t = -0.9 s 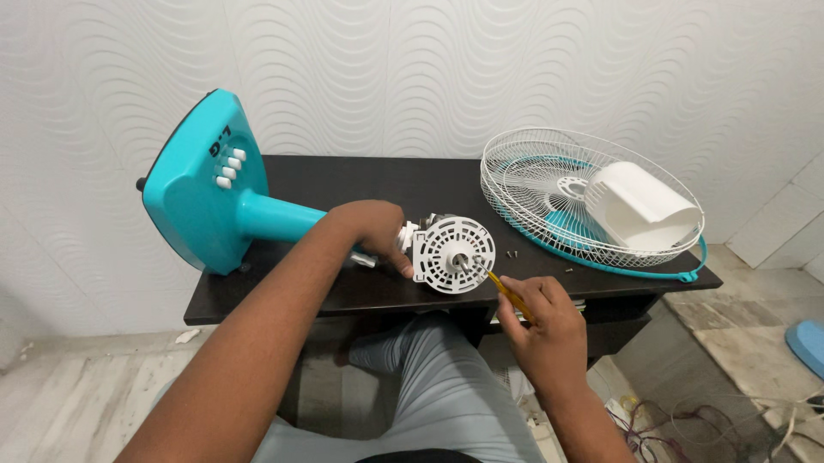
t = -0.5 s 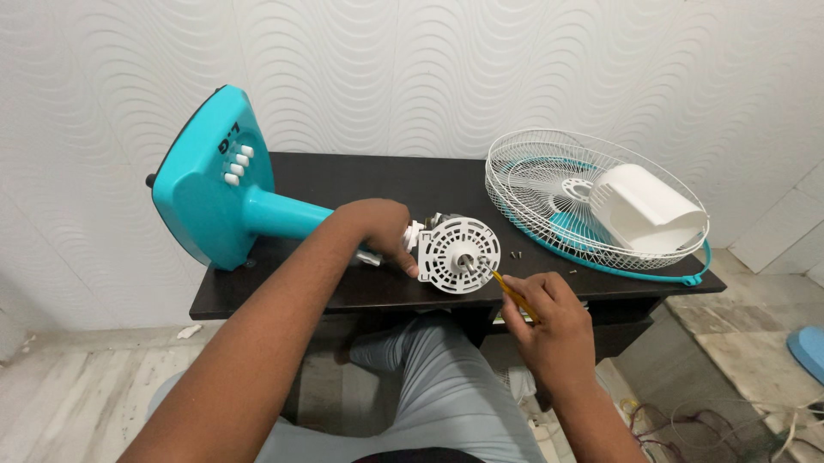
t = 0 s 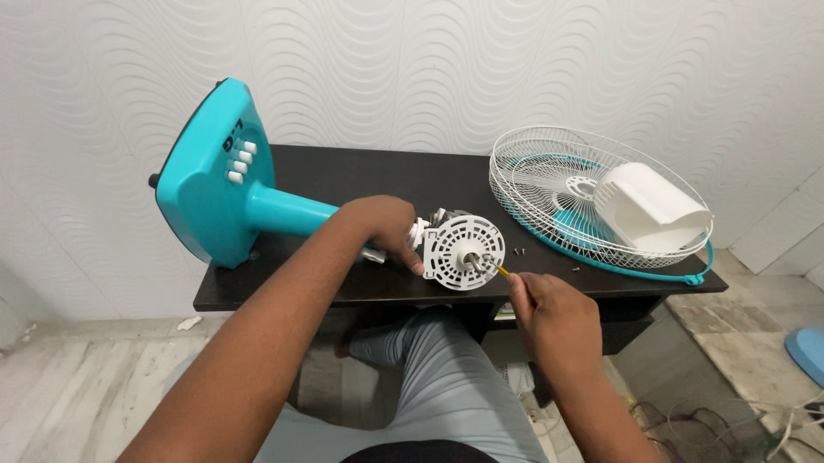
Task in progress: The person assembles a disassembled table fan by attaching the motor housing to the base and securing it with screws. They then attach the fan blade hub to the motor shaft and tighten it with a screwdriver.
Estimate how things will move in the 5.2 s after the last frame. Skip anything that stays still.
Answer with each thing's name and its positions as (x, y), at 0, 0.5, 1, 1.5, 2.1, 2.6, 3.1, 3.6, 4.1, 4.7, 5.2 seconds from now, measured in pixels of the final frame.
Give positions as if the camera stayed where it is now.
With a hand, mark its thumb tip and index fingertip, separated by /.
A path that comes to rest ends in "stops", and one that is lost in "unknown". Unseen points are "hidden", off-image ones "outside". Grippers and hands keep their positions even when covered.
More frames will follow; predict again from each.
yellow-handled screwdriver: (507, 274) (506, 284) (507, 290) (501, 292) (502, 282) (508, 285) (510, 284) (507, 279) (496, 284) (491, 282) (494, 275)
left hand: (415, 278)/(391, 253) (418, 285)/(398, 252) (415, 280)/(424, 222) (413, 285)/(419, 240) (404, 274)/(410, 246) (406, 274)/(411, 244) (402, 272)/(406, 250) (402, 267)/(402, 250) (398, 262)/(406, 249) stops
right hand: (511, 280)/(518, 277) (513, 295)/(524, 293) (511, 309)/(522, 301) (501, 302)/(514, 297) (506, 293)/(512, 295) (508, 294)/(522, 291) (513, 300)/(528, 288) (508, 291)/(520, 286) (498, 301)/(505, 292) (493, 302)/(503, 286) (504, 282)/(495, 284)

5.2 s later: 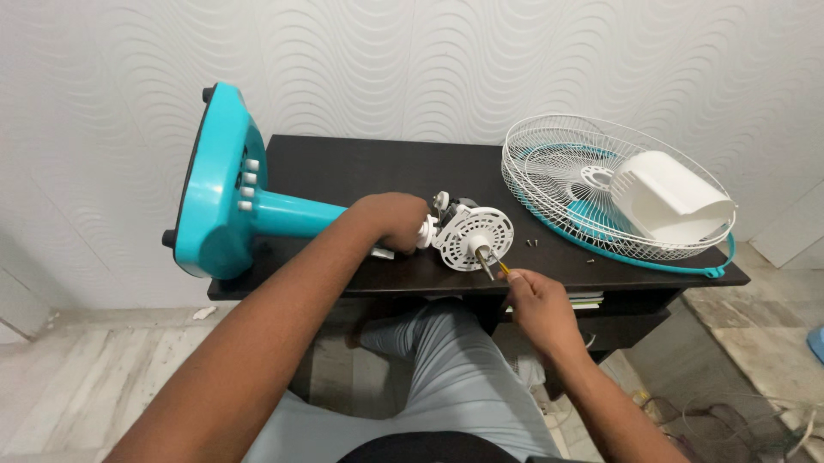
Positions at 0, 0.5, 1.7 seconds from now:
yellow-handled screwdriver: (505, 269) (501, 270) (482, 256)
left hand: (406, 253)/(412, 237) (404, 255)/(422, 236) (390, 258)/(403, 251)
right hand: (515, 276)/(506, 278) (506, 271)/(506, 287) (440, 280)/(513, 209)

